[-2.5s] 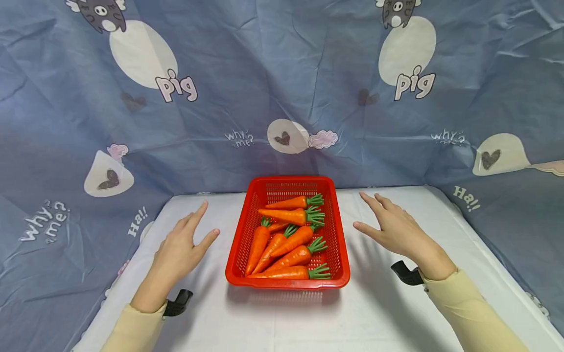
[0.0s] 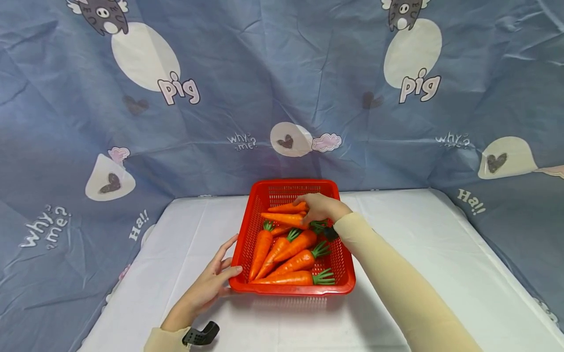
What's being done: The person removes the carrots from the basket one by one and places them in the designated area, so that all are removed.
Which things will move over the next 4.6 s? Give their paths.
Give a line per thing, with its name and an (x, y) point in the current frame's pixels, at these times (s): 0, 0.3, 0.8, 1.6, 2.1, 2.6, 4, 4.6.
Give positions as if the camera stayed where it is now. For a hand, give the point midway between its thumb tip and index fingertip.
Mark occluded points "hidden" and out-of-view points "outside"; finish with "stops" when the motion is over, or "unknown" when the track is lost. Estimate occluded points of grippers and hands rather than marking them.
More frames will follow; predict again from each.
orange toy carrot with green top: (292, 220) (291, 219) (290, 221) (290, 220) (291, 216) (293, 207) (349, 185) (375, 191)
left hand: (236, 252) (234, 251) (236, 253) (235, 254) (234, 255) (234, 255) (235, 258) (235, 263)
right hand: (291, 214) (289, 217) (286, 222) (287, 220) (288, 215) (291, 208) (348, 187) (374, 193)

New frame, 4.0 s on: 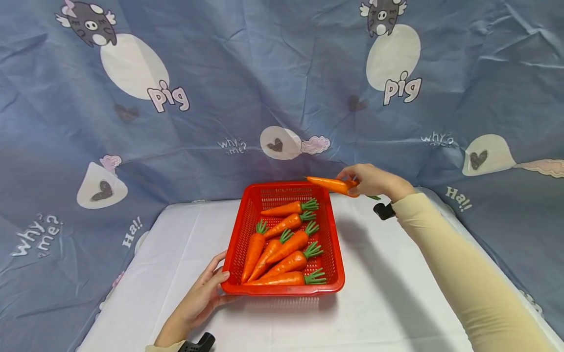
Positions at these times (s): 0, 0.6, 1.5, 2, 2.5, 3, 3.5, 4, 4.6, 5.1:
orange toy carrot with green top: (337, 186) (363, 191) (360, 207) (355, 213) (354, 214) (352, 214) (352, 216) stops
left hand: (227, 261) (227, 266) (223, 274) (220, 275) (218, 269) (215, 264) stops
right hand: (337, 187) (363, 193) (359, 210) (354, 214) (354, 214) (353, 213) (354, 215) (353, 213) (355, 217) (354, 220)

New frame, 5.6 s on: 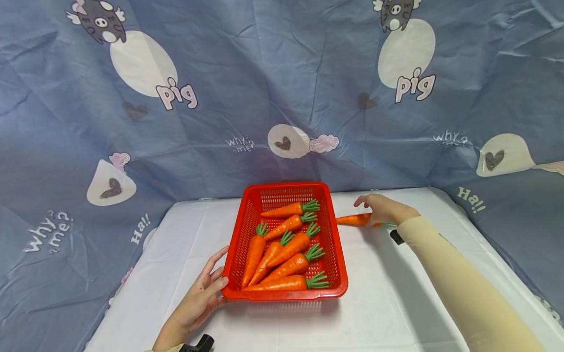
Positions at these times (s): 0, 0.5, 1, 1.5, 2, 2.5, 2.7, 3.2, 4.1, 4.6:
right hand: (355, 216) (346, 209) (327, 206) (293, 214) (282, 228) (287, 237) (287, 240) stops

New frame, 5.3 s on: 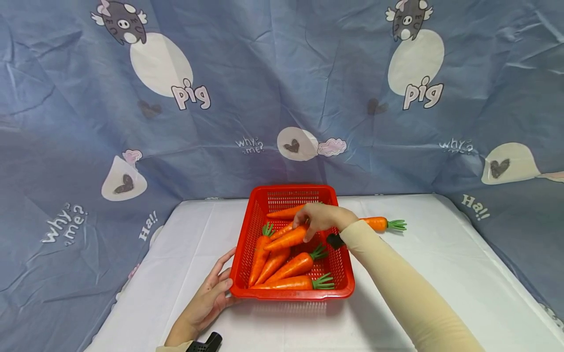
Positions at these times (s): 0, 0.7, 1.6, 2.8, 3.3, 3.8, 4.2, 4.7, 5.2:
orange toy carrot with green top: (292, 238) (293, 230) (302, 219) (334, 211) (351, 212) (366, 212) (371, 216) (377, 223) (378, 228)
right hand: (294, 236) (298, 228) (305, 220) (337, 214) (354, 215) (366, 216) (373, 220) (379, 226) (383, 230)

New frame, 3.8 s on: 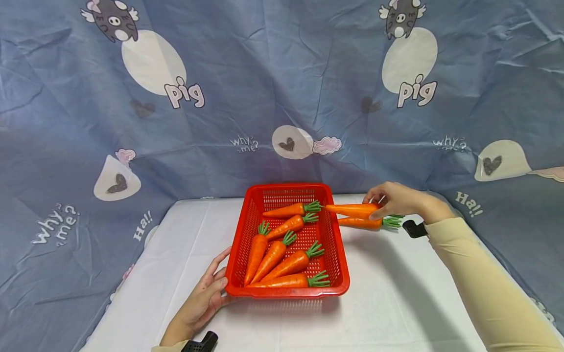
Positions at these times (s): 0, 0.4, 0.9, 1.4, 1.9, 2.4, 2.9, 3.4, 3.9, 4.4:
orange toy carrot with green top: (360, 210) (367, 214) (372, 220) (374, 223) (367, 231) (363, 232) stops
right hand: (361, 214) (368, 218) (374, 223) (378, 227) (371, 234) (365, 235) (367, 235) (363, 235) (365, 234) (367, 234)

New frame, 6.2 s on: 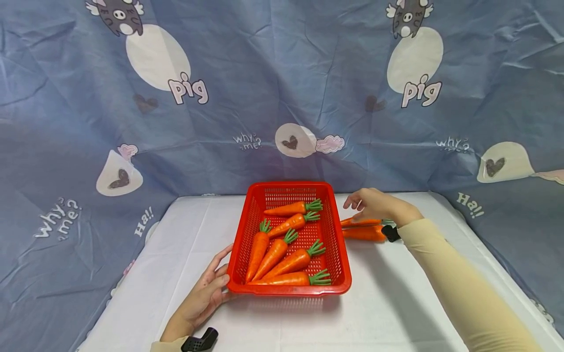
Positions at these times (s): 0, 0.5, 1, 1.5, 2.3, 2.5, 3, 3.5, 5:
right hand: (343, 217) (314, 219) (296, 231) (282, 245) (289, 260) stops

